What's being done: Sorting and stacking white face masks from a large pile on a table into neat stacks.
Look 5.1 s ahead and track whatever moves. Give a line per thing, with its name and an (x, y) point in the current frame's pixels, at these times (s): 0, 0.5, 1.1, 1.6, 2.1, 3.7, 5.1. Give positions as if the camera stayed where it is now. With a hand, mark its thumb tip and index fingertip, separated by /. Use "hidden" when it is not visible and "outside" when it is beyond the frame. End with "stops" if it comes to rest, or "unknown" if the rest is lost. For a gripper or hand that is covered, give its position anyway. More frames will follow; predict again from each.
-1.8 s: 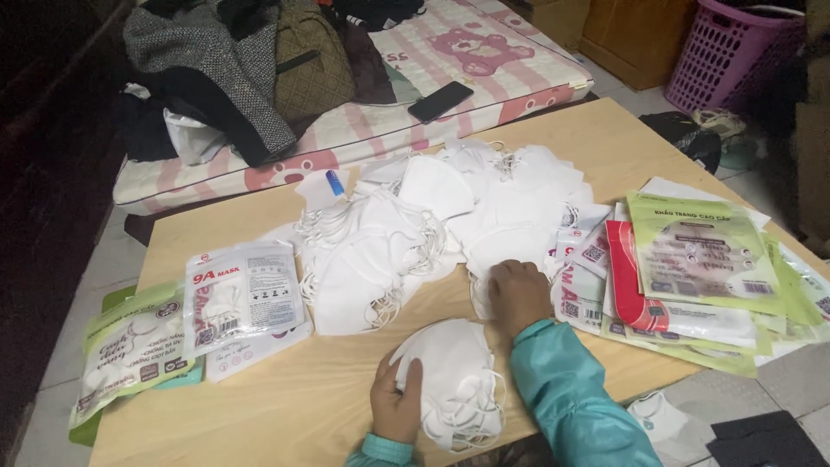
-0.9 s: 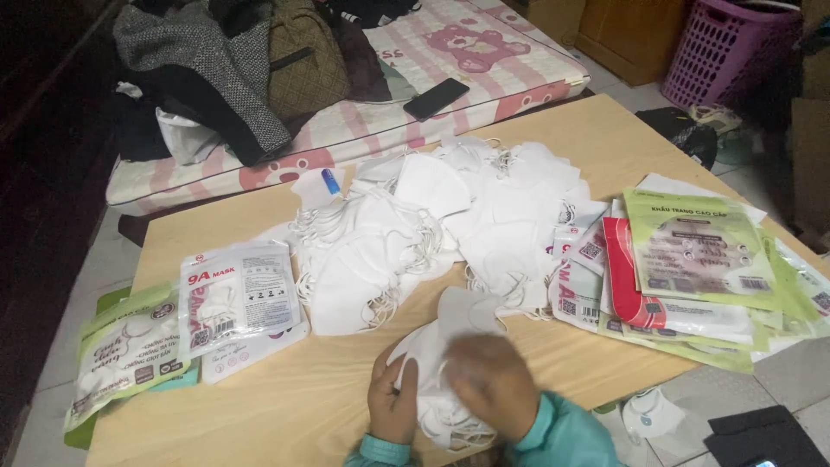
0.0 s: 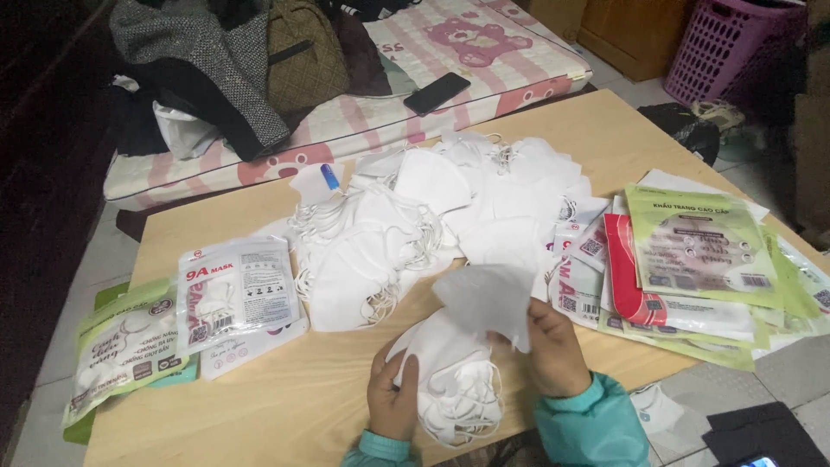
stack of white face masks: (447, 379) (445, 388) (326, 342) (416, 379) (424, 394) (414, 384) (414, 390)
white face mask: (486, 301) (441, 342) hidden hidden hidden hidden hidden
left hand: (415, 364)/(415, 350) (412, 361)/(400, 333) (352, 369)/(353, 356) (398, 397)/(353, 366) (394, 407)/(397, 392) (392, 396)/(384, 380) (387, 401)/(359, 368)
right hand: (514, 320)/(504, 301) (472, 389)/(476, 356) (448, 340)/(440, 310) (474, 339)/(471, 317) (463, 335)/(461, 320) outside/(421, 459) (436, 332)/(436, 309)

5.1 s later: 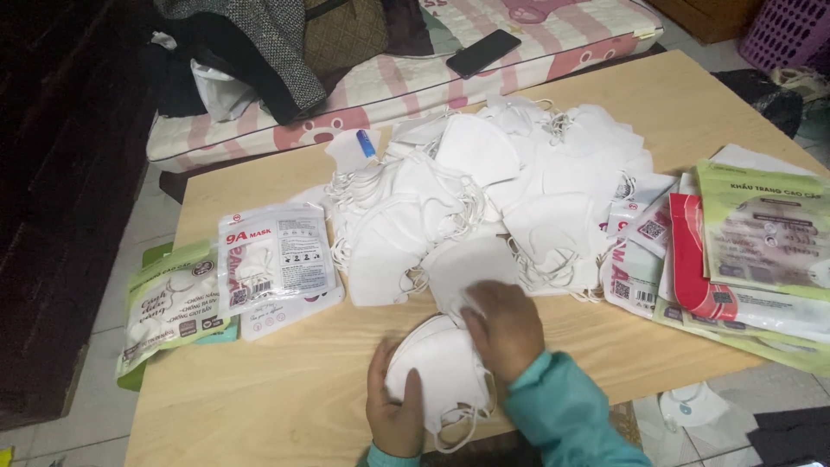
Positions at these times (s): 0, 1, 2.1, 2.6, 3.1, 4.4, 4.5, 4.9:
stack of white face masks: (441, 370) (425, 358) (449, 377) (446, 358) (454, 388) (452, 383) (451, 381) (428, 377)
white face mask: hidden hidden (526, 313) (459, 411) hidden hidden hidden hidden
white face mask: hidden hidden hidden hidden hidden (480, 286) (484, 287) (486, 348)
left hand: (412, 378)/(385, 343) (414, 381)/(419, 364) (421, 377)/(426, 366) (404, 383)/(428, 372) (424, 379)/(424, 370) (425, 377)/(427, 367) (425, 377)/(425, 367) (407, 375)/(415, 360)
right hand: (466, 313)/(467, 290) (460, 434)/(459, 434) (555, 324)/(561, 308) (469, 395)/(466, 381) (480, 292)/(470, 265) (511, 314)/(523, 293) (517, 317)/(522, 303) (525, 364)/(518, 346)

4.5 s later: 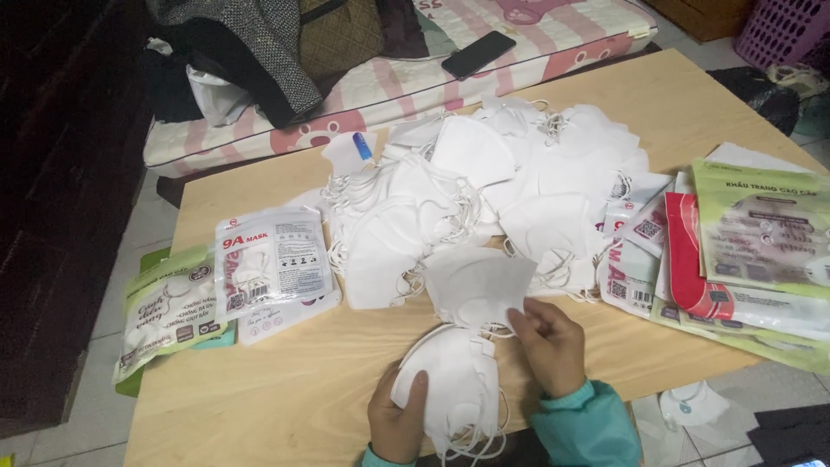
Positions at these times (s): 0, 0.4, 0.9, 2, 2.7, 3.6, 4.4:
stack of white face masks: (450, 383) (427, 378) (445, 384) (445, 392) (443, 388) (444, 382) (436, 387)
white face mask: (482, 288) (485, 349) (503, 332) (452, 388) hidden hidden hidden
left hand: (424, 379)/(424, 368) (406, 377)/(414, 362) (423, 383)/(411, 357) (423, 382)/(414, 362) (420, 383)/(387, 348) (414, 384)/(385, 348) (409, 379)/(409, 365)
right hand: (515, 318)/(520, 304) (523, 365)/(517, 347) (518, 351)/(538, 320) (469, 370)/(462, 354) (479, 296)/(474, 287) (469, 308)/(463, 286) (467, 378)/(450, 362)

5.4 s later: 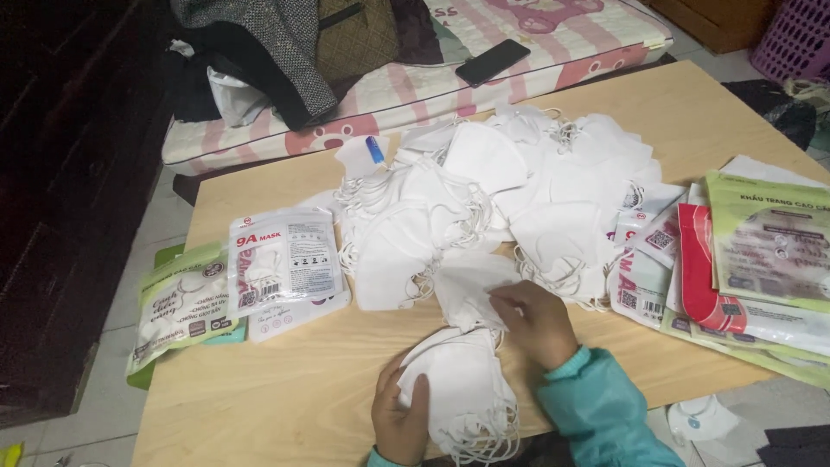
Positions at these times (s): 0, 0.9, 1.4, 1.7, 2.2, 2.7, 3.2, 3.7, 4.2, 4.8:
white face mask: hidden (471, 282) (472, 285) (475, 284) (452, 372) hidden hidden hidden hidden hidden
white face mask: hidden hidden hidden hidden hidden (474, 283) (476, 283) (456, 369) (462, 382) (462, 372)
left hand: (425, 383)/(421, 360) (425, 382)/(424, 363) (425, 383)/(423, 365) (425, 384)/(424, 366) (404, 380)/(416, 358) (425, 381)/(425, 364) (425, 381)/(424, 364) (425, 386)/(420, 358) (408, 378)/(424, 351) (414, 383)/(425, 358)
right hand: (497, 304)/(496, 297) (481, 311)/(475, 286) (488, 316)/(482, 297) (493, 308)/(494, 297) (477, 405)/(464, 389) (502, 332)/(487, 310) (510, 314)/(507, 300) (512, 389)/(506, 376) (522, 407)/(516, 397) (522, 398)/(514, 392)

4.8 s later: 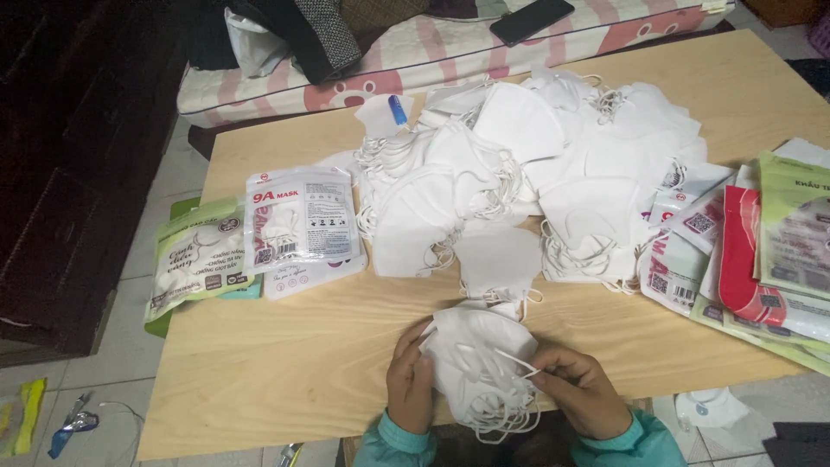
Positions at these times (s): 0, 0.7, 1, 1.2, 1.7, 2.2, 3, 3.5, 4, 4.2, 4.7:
stack of white face masks: (480, 370) (481, 367) (483, 367) (483, 365) (483, 369) (462, 370) (475, 371) (476, 372) stops
white face mask: hidden hidden hidden (495, 257) (499, 261) (463, 356) hidden hidden hidden hidden hidden
white face mask: hidden hidden hidden hidden hidden hidden hidden (500, 260) (494, 255) (499, 267) (543, 306)
left hand: (429, 357)/(440, 333) (447, 356)/(442, 332) (439, 357)/(438, 336) (439, 357)/(436, 337) (441, 358)/(432, 326) (437, 354)/(428, 324) (441, 356)/(430, 326) (438, 355)/(438, 342) (438, 355)/(431, 326) (438, 355)/(422, 319) (428, 353)/(446, 339)
right hand: (537, 380)/(529, 374) (511, 424)/(506, 417) (516, 326)/(515, 313) (503, 297)/(501, 271) (521, 283)/(521, 272) (488, 366)/(482, 362) (504, 300)/(502, 290) (489, 307)/(487, 300) (512, 277)/(512, 262) (535, 286)/(533, 266) (570, 360)/(578, 325)

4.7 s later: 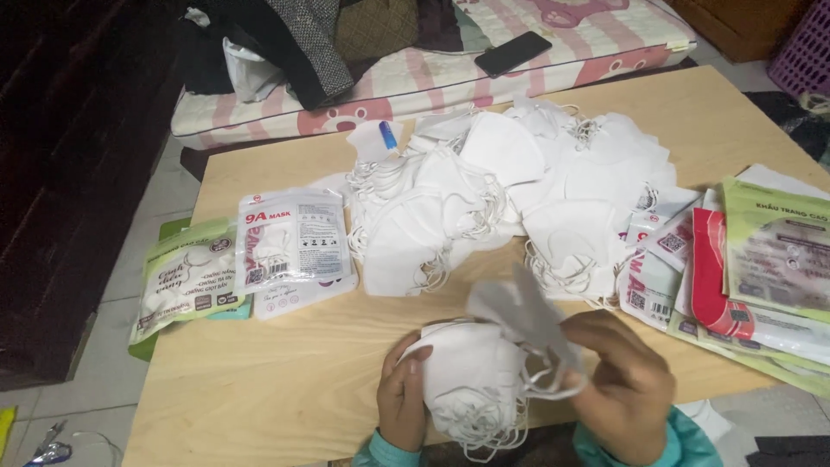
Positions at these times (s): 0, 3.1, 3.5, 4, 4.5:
stack of white face masks: (469, 385) (416, 364) (455, 365) (441, 352) (446, 363)
left hand: (417, 368)/(435, 354) (393, 352)/(384, 351) (419, 356)/(424, 341) (405, 351)/(411, 345) (414, 360)/(391, 329)
right hand: (551, 368)/(558, 335) (495, 295)/(497, 280) (503, 300)/(504, 290) (469, 388)/(464, 371) (492, 366)/(491, 349)

